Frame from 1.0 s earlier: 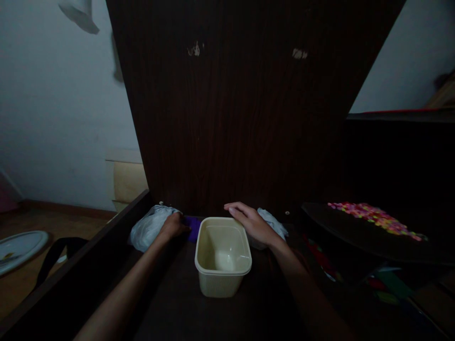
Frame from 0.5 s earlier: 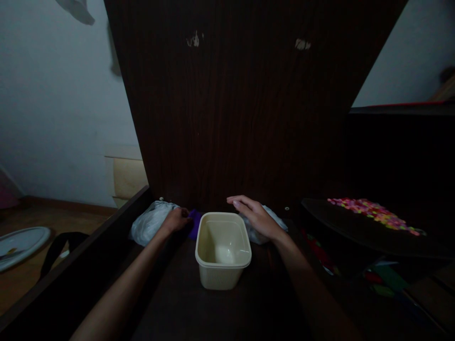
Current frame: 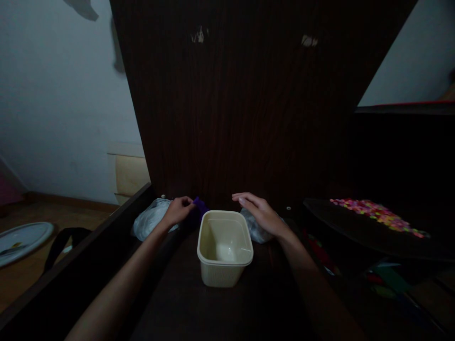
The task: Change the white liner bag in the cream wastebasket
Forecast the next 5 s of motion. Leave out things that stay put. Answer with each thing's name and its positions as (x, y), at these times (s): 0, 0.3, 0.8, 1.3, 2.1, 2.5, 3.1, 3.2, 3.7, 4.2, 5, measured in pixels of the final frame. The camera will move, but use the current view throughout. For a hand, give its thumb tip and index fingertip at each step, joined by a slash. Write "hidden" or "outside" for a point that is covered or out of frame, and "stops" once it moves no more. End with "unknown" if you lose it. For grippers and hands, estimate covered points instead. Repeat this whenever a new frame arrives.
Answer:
cream plastic wastebasket: (225, 248) (225, 248) (225, 248) (225, 248) (225, 248) (225, 248) (224, 249) (224, 248) (222, 254) (217, 250) (217, 257)
purple cloth: (198, 209) (200, 198) (219, 199) (229, 205) (234, 212) (240, 217) (236, 223) (236, 225) (213, 259) (204, 280) (208, 270)
left hand: (196, 203)/(194, 207) (194, 190)/(193, 192) (212, 189)/(210, 186) (227, 199)/(222, 187) (225, 198)/(221, 186) (194, 214)/(209, 198) (222, 284)/(219, 223) (222, 281)/(216, 221) (217, 276)/(209, 227) (209, 269)/(200, 227) (208, 272)/(202, 229)
right hand: (239, 199)/(231, 199) (237, 199)/(231, 199) (229, 208)/(220, 200) (232, 205)/(225, 205) (233, 206)/(229, 201) (237, 211)/(234, 212) (232, 218)/(231, 223) (232, 219)/(231, 225) (220, 267)/(216, 270) (202, 304)/(198, 293) (188, 330)/(199, 288)

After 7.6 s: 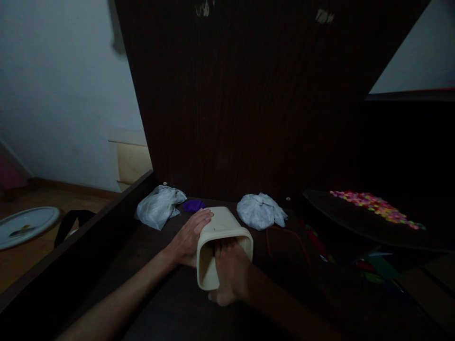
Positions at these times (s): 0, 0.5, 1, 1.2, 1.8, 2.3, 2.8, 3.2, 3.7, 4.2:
cream plastic wastebasket: (224, 245) (225, 244) (225, 240) (225, 235) (224, 237) (222, 236) (221, 237) (225, 240) stops
purple cloth: hidden (230, 251) (231, 256) (232, 252) (228, 254) (211, 256) (206, 255) (216, 250) (218, 244) (220, 239)
left hand: (213, 264)/(210, 221) (214, 264)/(212, 216) (215, 261)/(213, 211) (218, 255)/(213, 208) (216, 255)/(212, 209) (215, 252)/(211, 211) (213, 252)/(209, 211) (216, 257)/(212, 214) (219, 260)/(212, 214) (220, 255)/(213, 216)
right hand: (209, 299)/(212, 243) (230, 268)/(224, 250) (235, 270)/(227, 258) (235, 262)/(228, 256) (229, 268)/(219, 256) (197, 308)/(201, 253) (189, 324)/(198, 249) (196, 334)/(201, 256) unknown

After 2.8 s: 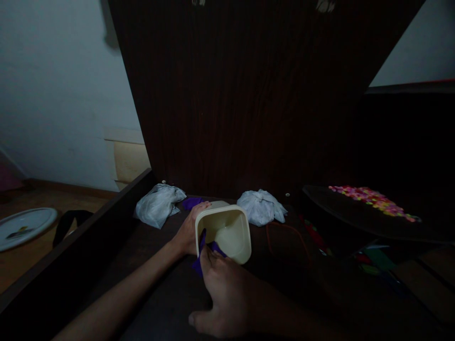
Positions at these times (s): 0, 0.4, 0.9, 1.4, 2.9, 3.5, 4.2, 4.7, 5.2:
cream plastic wastebasket: (222, 234) (226, 237) (227, 237) stops
purple cloth: (207, 252) (217, 247) (219, 241) (220, 236) hidden (221, 235) (221, 251) (228, 262) (226, 241)
left hand: (214, 249)/(209, 208) (216, 254)/(212, 211) (219, 256)/(212, 211) (221, 252)/(212, 213) (218, 258)/(214, 211) (219, 255)/(215, 214) (217, 253)/(214, 217) (218, 258)/(215, 216) (218, 252)/(215, 216)
right hand: (192, 320)/(198, 246) (199, 329)/(201, 253) unknown

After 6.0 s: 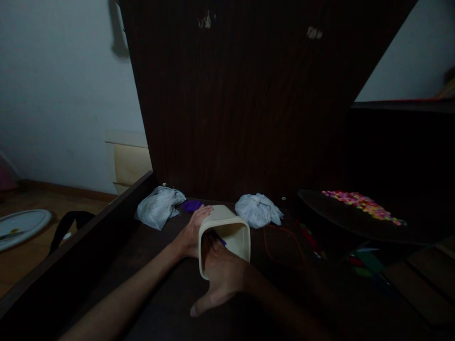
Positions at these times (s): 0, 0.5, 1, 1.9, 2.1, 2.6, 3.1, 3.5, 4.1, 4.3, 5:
cream plastic wastebasket: (223, 241) (220, 240) (221, 238) (224, 239) (224, 236) (224, 232) (224, 232) (220, 233) (222, 230) (222, 231) (227, 232)
purple cloth: (219, 241) (214, 254) (212, 258) (226, 248) (224, 240) (222, 238) (220, 235) (218, 233) (216, 252) (224, 250) (225, 234)
left hand: (215, 254)/(211, 216) (212, 256)/(210, 214) (212, 257)/(212, 211) (213, 255)/(214, 211) (214, 250)/(215, 209) (213, 250)/(214, 210) (214, 248)/(212, 210) (212, 247)/(210, 209) (211, 246)/(210, 205) (213, 248)/(211, 205) (217, 246)/(215, 210)
right hand: (195, 310)/(196, 242) (204, 274)/(198, 256) (204, 279)/(197, 262) (217, 293)/(219, 254) (219, 253)/(217, 243) (218, 243)/(215, 232) (194, 279)/(203, 231) (186, 284)/(193, 228) (205, 294)/(204, 256) (214, 299)/(217, 251) (215, 246)/(212, 231)

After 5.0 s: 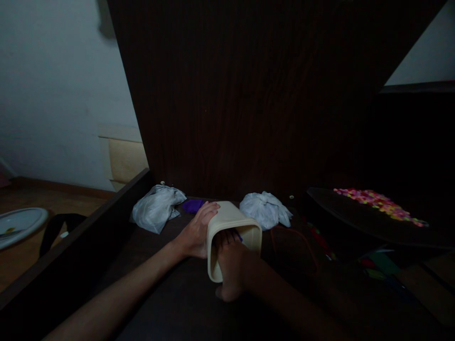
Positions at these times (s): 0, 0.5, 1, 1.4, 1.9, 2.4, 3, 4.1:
purple cloth: (230, 237) (223, 238) (220, 259) (229, 249) (227, 236) (222, 237) (223, 262) (215, 252)
right hand: (218, 250)/(215, 234) (205, 283)/(200, 243) (218, 280)/(206, 265) (226, 261)/(221, 250) (216, 252)/(217, 235) (194, 312)/(201, 238) (226, 300)/(215, 266) (193, 308)/(198, 243)

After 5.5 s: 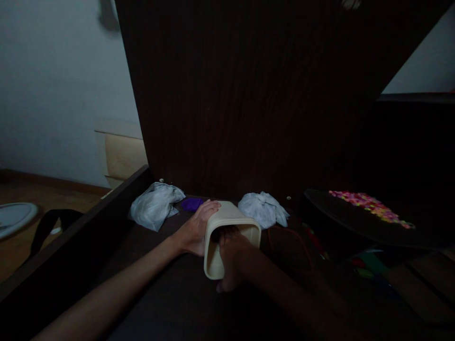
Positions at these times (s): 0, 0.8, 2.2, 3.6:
cream plastic wastebasket: (231, 237) (230, 238) (243, 226) (234, 247)
purple cloth: hidden hidden (224, 249) (238, 258)
left hand: (219, 251)/(220, 211) (219, 254)/(219, 212) (218, 245)/(224, 204) (221, 269)/(220, 217)
right hand: (210, 279)/(215, 234) (203, 297)/(204, 247) (229, 257)/(223, 250) (236, 291)/(237, 252)

